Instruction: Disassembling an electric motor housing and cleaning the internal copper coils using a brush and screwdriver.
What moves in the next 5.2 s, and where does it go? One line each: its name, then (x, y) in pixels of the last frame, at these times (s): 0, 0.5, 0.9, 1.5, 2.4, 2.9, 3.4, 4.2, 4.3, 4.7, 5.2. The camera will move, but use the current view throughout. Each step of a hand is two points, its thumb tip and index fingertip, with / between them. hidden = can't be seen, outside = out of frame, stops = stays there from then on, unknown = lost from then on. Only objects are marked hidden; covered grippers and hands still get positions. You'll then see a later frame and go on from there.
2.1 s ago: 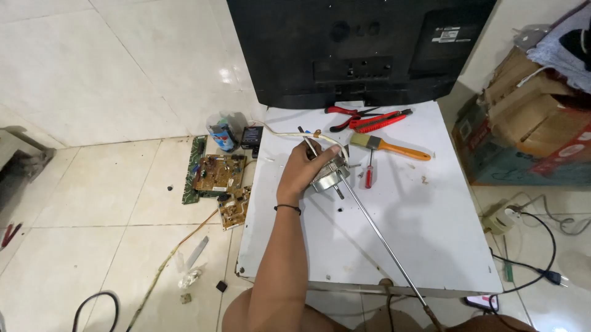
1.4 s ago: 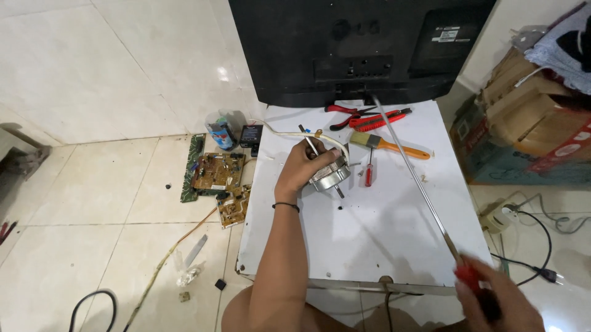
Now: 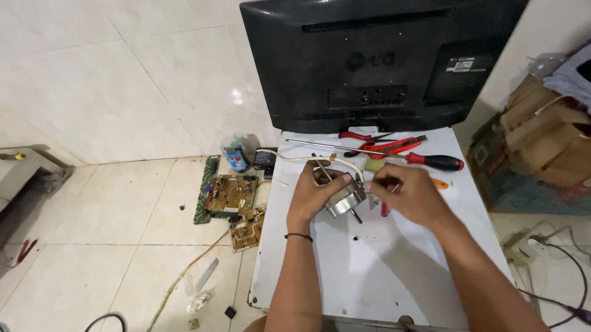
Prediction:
silver vented motor end cover: (346, 202) (346, 196) (349, 198) (349, 201) (349, 204) (348, 205) (348, 202) (350, 197) (351, 196) (346, 198) (349, 189)
left hand: (352, 179)/(330, 165) (336, 160)/(314, 164) (349, 173)/(354, 171) (354, 178)/(351, 173) (355, 180)/(351, 176) (353, 180)/(351, 176) (352, 178)/(350, 176) (351, 171)/(346, 174) (353, 172)/(348, 174) (355, 175)/(348, 177) (337, 167)/(335, 162)
right hand: (372, 187)/(373, 183) (361, 187)/(363, 184) (364, 187)/(366, 185) (363, 194)/(364, 189) (364, 199)/(365, 194) (363, 201)/(365, 196) (365, 204)/(369, 199) (384, 179)/(381, 175) (379, 175)/(375, 167) (359, 182)/(359, 177) (374, 187)/(374, 176)

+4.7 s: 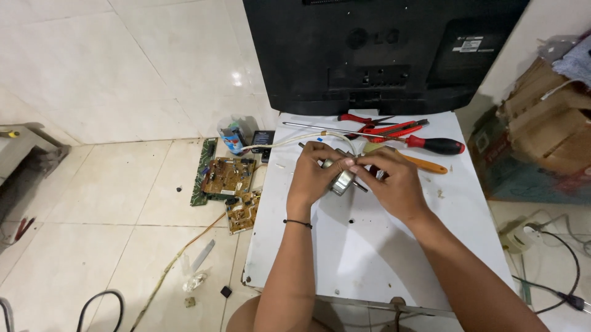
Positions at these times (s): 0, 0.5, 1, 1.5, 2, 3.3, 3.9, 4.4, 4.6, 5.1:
motor stator with copper coils and white cable: (338, 177) (336, 170) (344, 164) (359, 153) (355, 157) (332, 151) (334, 148) (369, 156) (370, 155) (383, 155)
silver motor housing with rotor shaft: (330, 168) (328, 166) (333, 162) (349, 151) (340, 153) (317, 154) (317, 147) (352, 155) (341, 153) (325, 153)
silver vented motor end cover: (344, 182) (345, 173) (356, 166) (372, 155) (367, 159) (392, 152) (355, 176) (370, 183) stops
left hand: (353, 158)/(346, 160) (335, 149)/(333, 144) (323, 137)/(321, 136) (339, 137)/(322, 134) (353, 143)/(347, 126) (310, 141)/(320, 125) (325, 142)/(323, 121) (364, 158)/(354, 130) (353, 153)/(342, 126) (318, 142)/(323, 123)
right hand: (357, 166)/(357, 160) (372, 171)/(373, 160) (346, 188)/(356, 143) (357, 179)/(371, 131) (358, 185)/(369, 134) (378, 171)/(383, 136) (353, 178)/(358, 147) (363, 166)/(367, 140) (371, 161)/(375, 138) (406, 139)/(385, 137)

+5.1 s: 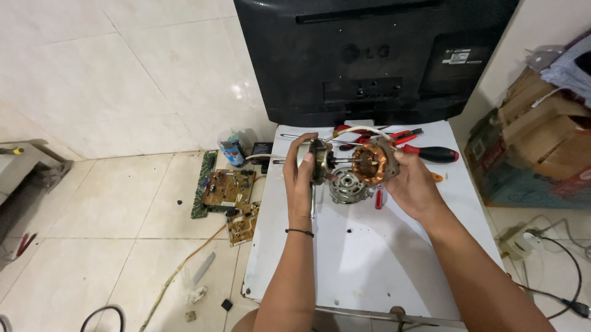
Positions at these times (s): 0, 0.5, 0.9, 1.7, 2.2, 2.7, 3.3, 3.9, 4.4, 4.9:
motor stator with copper coils and white cable: (375, 162) (388, 165) (386, 164) (388, 155) (409, 151) (409, 147) (405, 153) (377, 151) (357, 156) (355, 156)
silver motor housing with rotor shaft: (315, 161) (321, 166) (323, 170) (318, 166) (303, 165) (316, 170) stops
left hand: (310, 152)/(316, 133) (302, 153)/(328, 135) (308, 154)/(336, 138) (321, 153)/(325, 139) (310, 154)/(301, 141) (325, 154)/(313, 152) (314, 150)/(296, 149) (369, 163)/(348, 127) (355, 159)/(352, 133) (333, 155)/(344, 135)
right hand: (396, 147)/(376, 145) (405, 144)/(389, 147) (405, 139)/(388, 143) (413, 138)/(392, 134) (430, 133)/(413, 129) (433, 130)/(418, 118) (431, 132)/(411, 126) (385, 160)/(378, 128) (369, 168)/(368, 146) (358, 175)/(360, 162)

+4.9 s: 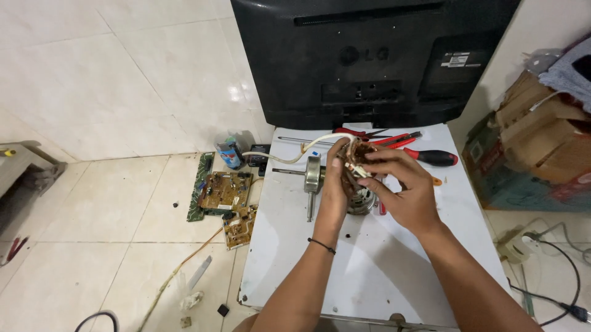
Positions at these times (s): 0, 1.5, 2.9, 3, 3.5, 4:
orange-handled paintbrush: (436, 182) (394, 133) (402, 156) (418, 157) (399, 158) (416, 150)
motor stator with copper coils and white cable: (356, 160) (320, 165) (337, 163) (336, 163) (339, 158) (344, 160)
left hand: (335, 160)/(346, 139) (287, 153)/(309, 144) (319, 159)/(323, 141) (317, 157)/(322, 141) (330, 165)/(334, 142) (346, 181)/(345, 142)
right hand: (360, 180)/(362, 167) (402, 154)/(401, 138) (422, 151)/(420, 146) (434, 146)/(433, 142) (432, 146)/(430, 141) (437, 142)/(444, 136)

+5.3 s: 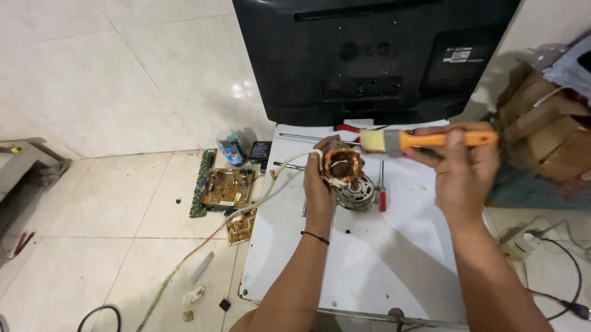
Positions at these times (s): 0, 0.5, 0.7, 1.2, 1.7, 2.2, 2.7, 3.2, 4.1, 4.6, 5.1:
orange-handled paintbrush: (425, 140) (412, 145) (412, 148) (406, 155) (422, 152) (418, 145) (410, 149) (410, 155) (404, 155) (404, 151) (410, 152)
motor stator with copper coils and white cable: (341, 165) (332, 155) (332, 153) (337, 150) (337, 148) (339, 151) (343, 153) (345, 164) (346, 163) (343, 170) (340, 174)
left hand: (314, 152)/(334, 135) (299, 140)/(314, 133) (299, 150)/(316, 139) (310, 148)/(320, 135) (330, 153)/(327, 136) (348, 158)/(328, 133) (345, 160)/(335, 130) (327, 154)/(347, 143) (334, 161)/(350, 146) (328, 164)/(347, 147) (317, 159)/(343, 142)
right hand: (445, 136)/(443, 132) (425, 141)/(420, 140) (429, 142)/(423, 141) (423, 149)/(417, 147) (443, 145)/(442, 140) (436, 143)/(435, 136) (442, 136)/(440, 130) (432, 141)/(432, 136) (436, 138)/(434, 134) (439, 135)/(436, 132) (431, 139)/(430, 135)

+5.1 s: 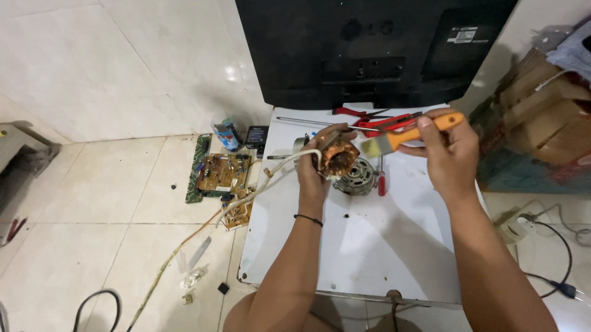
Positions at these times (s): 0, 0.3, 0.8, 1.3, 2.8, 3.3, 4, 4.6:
orange-handled paintbrush: (410, 135) (413, 134) (369, 112) (298, 95) (383, 120) (421, 111) (434, 108) (400, 124)
motor stator with copper coils and white cable: (338, 158) (331, 160) (297, 152) (240, 154) (313, 148) (330, 139) (329, 133) (339, 137)
left hand: (314, 142)/(342, 124) (304, 137)/(335, 124) (259, 129)/(298, 112) (202, 141)/(232, 110) (279, 126)/(312, 108) (326, 130)/(333, 109) (353, 152)/(317, 106) (352, 152)/(330, 107)
right hand: (433, 120)/(432, 117) (442, 114)/(436, 117) (393, 90)/(392, 91) (321, 82)/(315, 82) (421, 93)/(415, 95) (456, 98)/(446, 104) (437, 111)/(447, 100) (411, 118)/(419, 109)

